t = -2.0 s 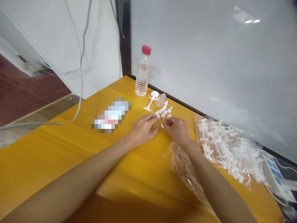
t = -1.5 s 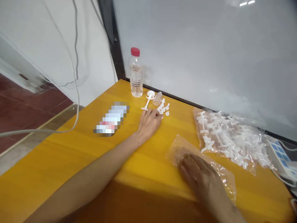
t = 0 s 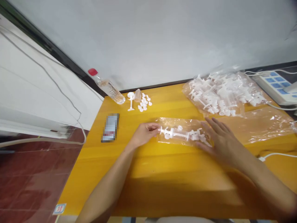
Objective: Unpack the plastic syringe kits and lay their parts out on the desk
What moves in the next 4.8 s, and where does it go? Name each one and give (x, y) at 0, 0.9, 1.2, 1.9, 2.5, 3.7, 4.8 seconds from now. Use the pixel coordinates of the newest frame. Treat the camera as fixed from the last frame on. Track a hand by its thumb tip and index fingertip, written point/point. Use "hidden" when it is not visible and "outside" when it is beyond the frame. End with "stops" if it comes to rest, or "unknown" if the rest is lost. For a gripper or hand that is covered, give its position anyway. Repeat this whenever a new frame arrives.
clear plastic bag: (183, 132) (196, 139) (197, 140) (201, 143) stops
clear syringe barrel: (182, 134) (198, 138) (200, 138) (156, 140) (172, 120) (176, 128) (174, 125)
white syringe plunger with cap: (168, 133) (184, 142) (184, 140) (139, 139) (156, 122) (161, 129) (157, 129)
white nozzle tip: hidden hidden hidden (172, 141) (186, 119) (190, 126) (187, 122)
white nozzle tip: (180, 128) hidden hidden (181, 147) stops
left hand: (161, 129)/(160, 128) (184, 146)/(181, 141) (185, 145)/(181, 140) (137, 136)/(138, 137) (160, 126)/(157, 117) (167, 134)/(165, 125) (165, 130)/(164, 126)
right hand: (199, 142)/(200, 124) (210, 151)/(210, 132) (212, 152)/(211, 133) (213, 159)/(215, 135) (187, 112)/(196, 126) (189, 116)/(198, 129) (187, 116)/(194, 128)

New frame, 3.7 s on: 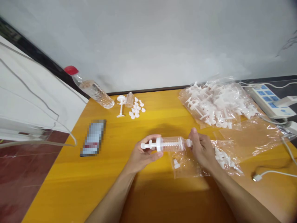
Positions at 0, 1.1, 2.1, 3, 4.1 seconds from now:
clear syringe barrel: (173, 144) (169, 140) (156, 134) (146, 123) (152, 99)
white syringe plunger with cap: (155, 145) (151, 144) (141, 140) (135, 134) (139, 107)
white nozzle tip: (189, 143) (185, 137) (186, 132) (161, 97) (160, 96)
left hand: (163, 153)/(160, 139) (160, 147)/(159, 140) (145, 134)/(146, 138) (146, 132)/(139, 127) (142, 110)/(137, 101)
right hand: (188, 132)/(197, 146) (186, 132)/(193, 145) (188, 132)/(187, 133) (160, 98)/(161, 96) (152, 101)/(158, 105)

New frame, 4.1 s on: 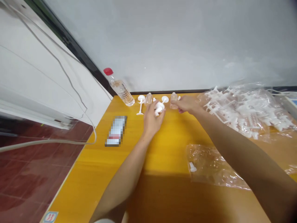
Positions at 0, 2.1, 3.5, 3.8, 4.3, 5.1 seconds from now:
clear plastic bag: (216, 166) (222, 171) (221, 160) (221, 160) (220, 166) (224, 162)
white syringe plunger with cap: (160, 107) (164, 99) stops
white nozzle tip: (193, 167) (194, 172) (179, 99) stops
long white nozzle: hidden hidden hidden (254, 173) (252, 174) (240, 171)
left hand: (163, 110)/(158, 101) (194, 169)/(192, 169) (181, 99)/(180, 97) (181, 138)/(176, 144) (187, 165)/(187, 158) (188, 159)/(189, 153)
right hand: (172, 102)/(176, 106) (235, 170)/(234, 157) (197, 120)/(194, 114) (257, 157)/(260, 144) (253, 164)/(252, 162) (270, 160)/(278, 155)

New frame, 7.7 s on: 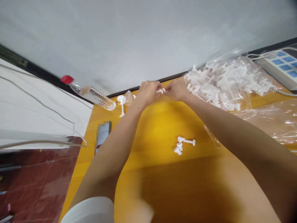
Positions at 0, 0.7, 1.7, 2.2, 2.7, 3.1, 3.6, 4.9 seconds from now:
long white nozzle: (189, 142) (189, 142) (161, 99) (160, 99) (160, 99) (160, 99) hidden hidden
white nozzle tip: (178, 151) (178, 151) (160, 110) (158, 103) (157, 102) (157, 102) hidden hidden
white nozzle tip: (181, 139) (181, 139) (181, 139) (181, 139) (181, 139) (166, 129) (156, 102) (157, 106)
white nozzle tip: (180, 146) (180, 146) (180, 146) (180, 146) (180, 146) (175, 131) (159, 100) (162, 103)
left hand: (159, 92)/(161, 90) (178, 151)/(172, 142) (162, 112)/(160, 114) (159, 106)/(160, 103) (170, 121)/(171, 116) (166, 130)/(170, 125) (156, 106)/(156, 100) (164, 147)/(161, 145)

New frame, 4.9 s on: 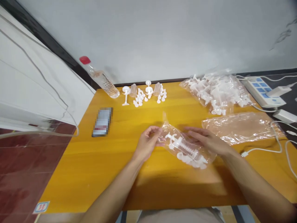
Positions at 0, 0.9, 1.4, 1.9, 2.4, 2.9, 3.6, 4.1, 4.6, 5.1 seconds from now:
clear plastic bag: (186, 146) (176, 152) (186, 161) (176, 154) (179, 148) (179, 147) (173, 147) (183, 147) stops
clear syringe barrel: (187, 149) (189, 154) (199, 164) (186, 150) (183, 144) (178, 143) (169, 140) (134, 128) (178, 119) (180, 128)
white syringe plunger with cap: (174, 141) (179, 153) (188, 162) (172, 152) (169, 149) (165, 144) (141, 136) (92, 132) (158, 119) (168, 135)
white nozzle tip: hidden hidden hidden hidden hidden hidden (185, 142) (154, 127) (190, 119) (192, 122)
left hand: (164, 130)/(160, 132) (155, 147)/(150, 145) (172, 163)/(178, 153) (169, 155)/(171, 151) (168, 156)/(172, 144) (161, 147)/(163, 139) (125, 131)/(122, 127) (75, 130)/(72, 132) (147, 113)/(149, 111) (171, 150)/(168, 132)
right hand: (189, 134)/(183, 130) (184, 160)/(184, 135) (194, 170)/(200, 149) (184, 162)/(187, 138) (198, 140)/(194, 140) (201, 141)/(200, 146) (205, 145)/(201, 141) (217, 146)/(217, 136) (189, 105)/(193, 123) (190, 106)/(194, 123)

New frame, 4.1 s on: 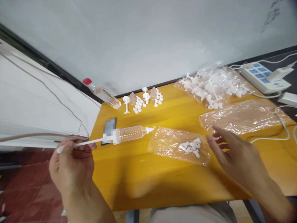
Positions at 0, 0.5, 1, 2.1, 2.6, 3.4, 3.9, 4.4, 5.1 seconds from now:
clear syringe barrel: (131, 133) (169, 120) (174, 127) (165, 128) (164, 126) (163, 106) (167, 87) (158, 113) (170, 99)
white syringe plunger with cap: (95, 141) (150, 122) (163, 135) (152, 135) (152, 132) (155, 114) (166, 93) (149, 124) (156, 113)
white nozzle tip: (150, 130) (182, 118) (184, 120) (175, 121) (174, 119) (179, 106) (171, 95) (166, 88) (160, 87)
left hand: (81, 141)/(79, 143) (139, 118)/(141, 116) (167, 149)/(159, 132) (155, 128)/(160, 130) (156, 128)/(159, 128) (161, 113)/(159, 109) (169, 94)/(164, 90) (156, 123)/(151, 119) (154, 112)/(154, 111)
right hand: (208, 140)/(210, 130) (179, 104)/(186, 121) (181, 105)/(188, 121) (175, 115)/(186, 125) (175, 116)/(179, 123) (178, 107)/(183, 108) (175, 96)/(177, 95) (162, 88)/(165, 85) (169, 92)/(171, 99)

